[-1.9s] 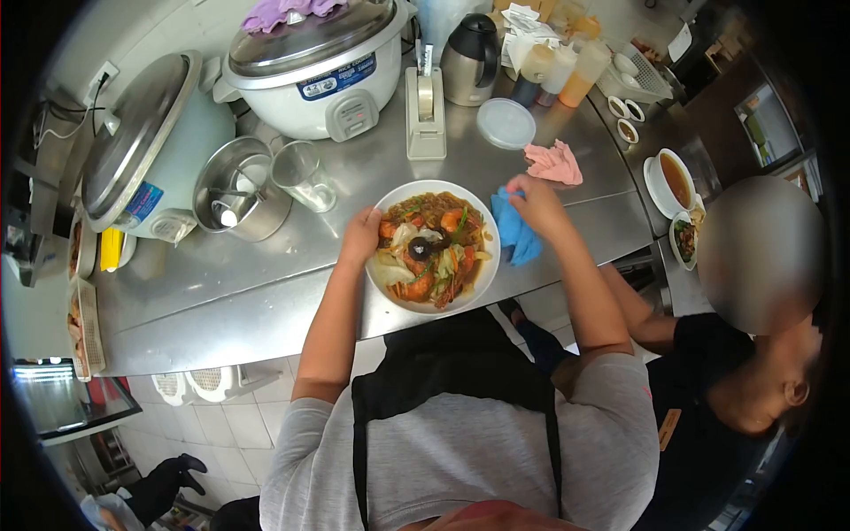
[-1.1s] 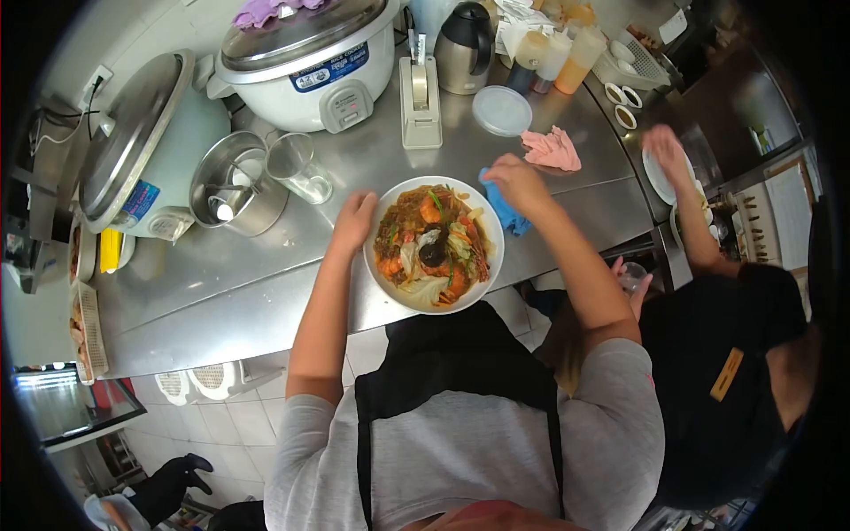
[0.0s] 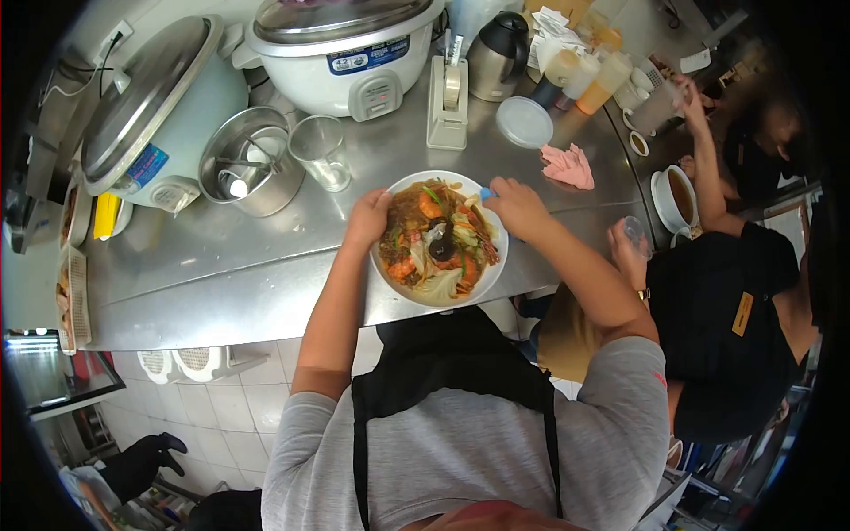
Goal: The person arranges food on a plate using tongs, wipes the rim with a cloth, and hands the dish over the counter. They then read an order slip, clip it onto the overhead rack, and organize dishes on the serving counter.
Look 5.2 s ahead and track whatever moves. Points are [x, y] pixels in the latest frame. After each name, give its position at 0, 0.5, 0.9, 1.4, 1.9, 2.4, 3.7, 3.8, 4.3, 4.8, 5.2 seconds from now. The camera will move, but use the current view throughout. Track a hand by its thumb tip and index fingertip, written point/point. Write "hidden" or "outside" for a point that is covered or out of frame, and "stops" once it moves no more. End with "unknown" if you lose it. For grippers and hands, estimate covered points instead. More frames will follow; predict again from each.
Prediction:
white bowl of shrimp noodles: [438, 239] [439, 230] [434, 217] [438, 221] [447, 218] stops
blue cloth: [489, 195] [516, 221] [512, 213] [515, 232] [485, 289] [347, 254] [203, 239] [211, 223] [202, 222] [202, 321] [305, 311]
left hand: [386, 194]/[391, 194] [377, 197]/[382, 197] [373, 182]/[376, 182] [373, 213]/[380, 212] [302, 258]/[315, 253] [236, 310]/[247, 302] [163, 322]/[155, 333] [162, 323]/[155, 333] [160, 326]/[156, 333] [168, 330]/[163, 332] [170, 331]/[163, 328]
right hand: [496, 208]/[493, 208] [518, 213]/[511, 212] [501, 179]/[492, 174] [507, 249]/[504, 241] [488, 292]/[491, 262] [352, 271]/[342, 245] [212, 254]/[201, 246] [216, 251]/[206, 243] [204, 225]/[199, 214] [214, 335]/[207, 339] [316, 336]/[294, 332]

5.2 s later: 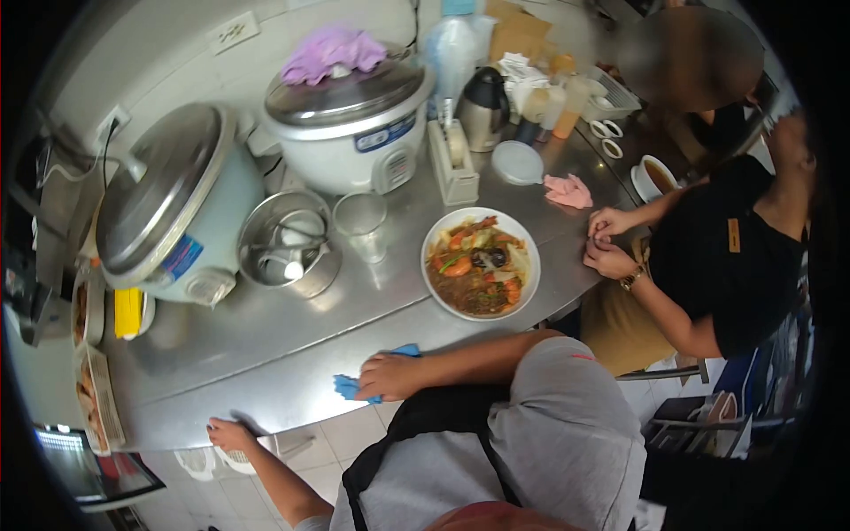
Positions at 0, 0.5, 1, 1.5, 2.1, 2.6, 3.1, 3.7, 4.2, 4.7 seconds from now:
white bowl of shrimp noodles: [481, 263] [481, 263] [477, 264] [476, 262] [463, 258] [458, 254] [466, 258] stops
blue cloth: [369, 377] [514, 327] [532, 241] [530, 316] [530, 261] [516, 316] [529, 290] [524, 316] [554, 298] [534, 225]
left hand: [220, 423]/[211, 421] [240, 399]/[224, 402] [421, 263]/[422, 266] [430, 274]/[431, 279] [407, 247]/[411, 248] [400, 252]/[404, 250] [418, 276]/[431, 288] [416, 265]/[426, 272] [416, 276]/[425, 284] [417, 276]/[426, 285]
right hand: [384, 398]/[362, 399] [528, 337]/[518, 330] [528, 221]/[525, 217] [533, 274]/[525, 279] [508, 231]/[506, 226] [506, 281]/[498, 285] [524, 250]/[518, 254] [516, 276]/[506, 285] [542, 272]/[531, 276] [536, 252]/[537, 233]

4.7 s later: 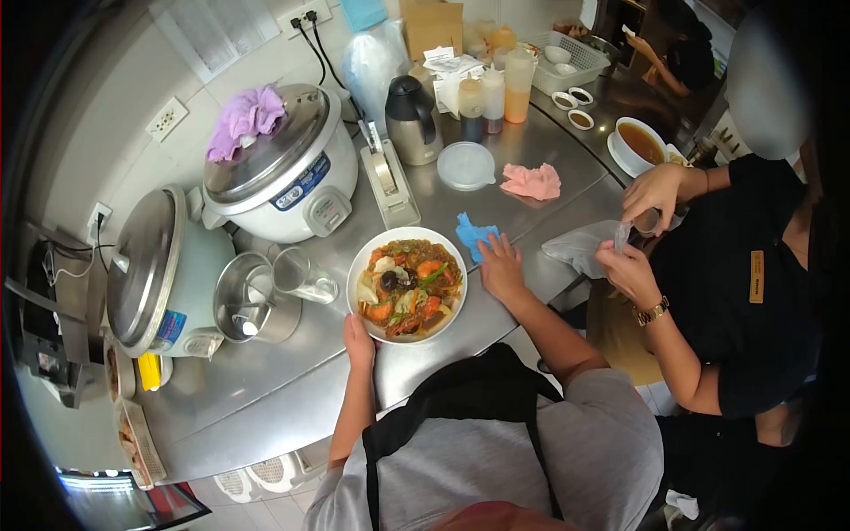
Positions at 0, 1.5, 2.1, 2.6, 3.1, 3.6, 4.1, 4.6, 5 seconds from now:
blue cloth: [475, 236] [502, 194] stops
left hand: [354, 314]/[367, 320] [353, 315]/[364, 320] [353, 315]/[364, 319] [354, 315]/[364, 319] [355, 315]/[366, 319] [355, 315]/[366, 317] [353, 315]/[364, 313] [355, 314]/[363, 310] [347, 313]/[355, 307]
right hand: [484, 263]/[482, 244] [505, 216]/[507, 205] stops

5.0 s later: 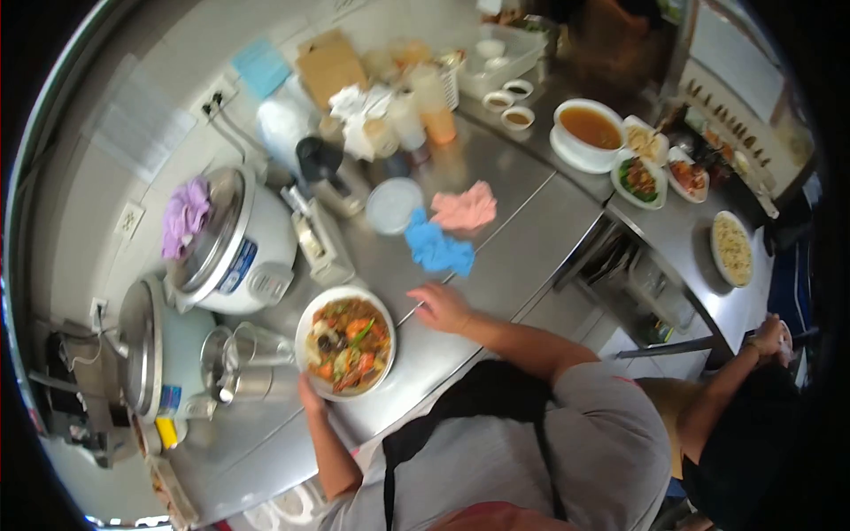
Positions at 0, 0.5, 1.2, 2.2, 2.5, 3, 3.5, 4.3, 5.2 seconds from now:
white bowl of shrimp noodles: [345, 342] [355, 341] [479, 280] [528, 194] [532, 191] [530, 192] [524, 197] [529, 194] [537, 187]
left hand: [302, 373]/[311, 365] [312, 367]/[323, 363] [437, 306]/[443, 309] [489, 194]/[483, 188] [495, 189]/[486, 186] [493, 192]/[481, 194] [485, 198]/[476, 200] [488, 192]/[484, 197] [490, 184]/[492, 187]
right hand: [418, 311]/[413, 293] [394, 340]/[396, 310] [528, 275]/[524, 255] [654, 155]/[645, 151] [698, 115]/[693, 115] [683, 123]/[685, 128] [685, 124]/[686, 129] [675, 78]/[669, 74] [541, 150]/[535, 146]

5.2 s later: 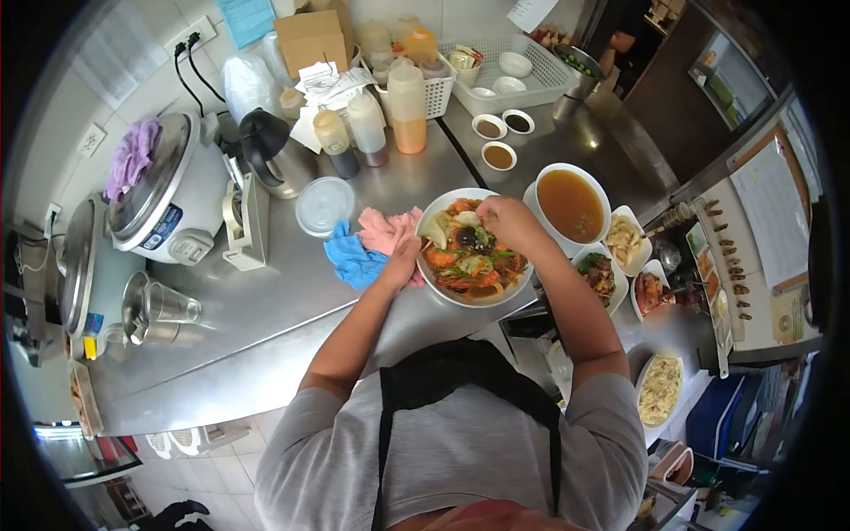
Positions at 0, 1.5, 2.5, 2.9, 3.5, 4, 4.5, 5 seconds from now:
left hand: [416, 235]/[423, 232] [443, 238]/[430, 225] [415, 238]/[409, 229] [417, 239]/[412, 228] [418, 243]/[417, 222] [428, 247]/[426, 238] [427, 271]/[432, 269] [429, 270]/[429, 266]
right hand: [489, 221]/[485, 213] [702, 261]/[703, 260] [720, 249]/[719, 243] [659, 212]/[654, 197] [488, 212]/[481, 206] [486, 253]/[471, 238] [606, 301]/[600, 292] [773, 345]/[773, 354]

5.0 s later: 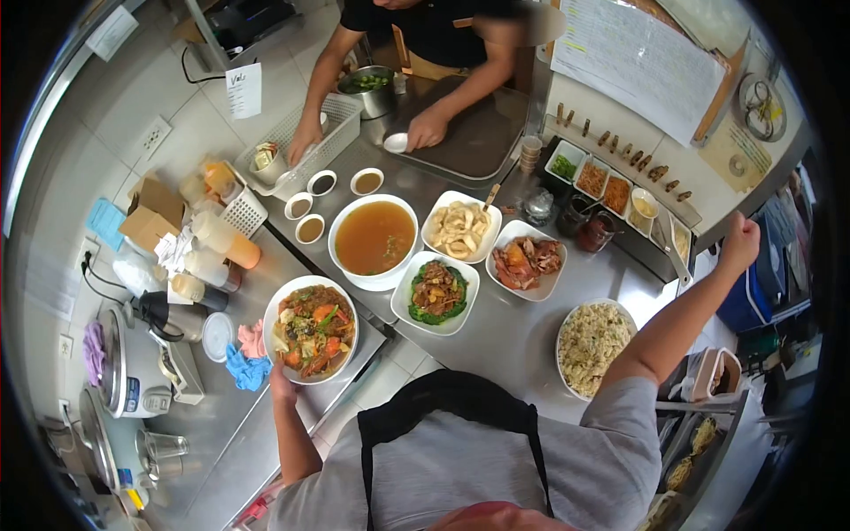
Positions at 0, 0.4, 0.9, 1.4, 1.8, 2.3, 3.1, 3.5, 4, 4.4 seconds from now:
white bowl of shrimp noodles: [311, 329] [311, 330] [313, 329] [311, 331] [309, 331] [311, 330] [273, 284] [338, 174] [414, 120] [440, 124]
metal serving spoon: hidden hidden hidden [387, 187] [301, 277] [305, 273] [249, 234] [332, 116] [415, 83] [433, 94]
left hand: [280, 359]/[288, 353] [278, 358]/[286, 352] [279, 360]/[288, 355] [279, 359]/[287, 357] [280, 359]/[284, 349] [283, 361]/[283, 348] [257, 335]/[255, 322] [302, 210]/[313, 207] [385, 136]/[394, 141] [418, 133]/[419, 140]
right hand: [729, 210]/[737, 219] [533, 189]/[530, 180] [511, 187]/[509, 173] [384, 175]/[389, 161] [294, 273]/[301, 262] [348, 300]/[350, 290] [496, 373]/[494, 367] [502, 359]/[500, 353] [506, 354]/[504, 351] [508, 351]/[507, 349]

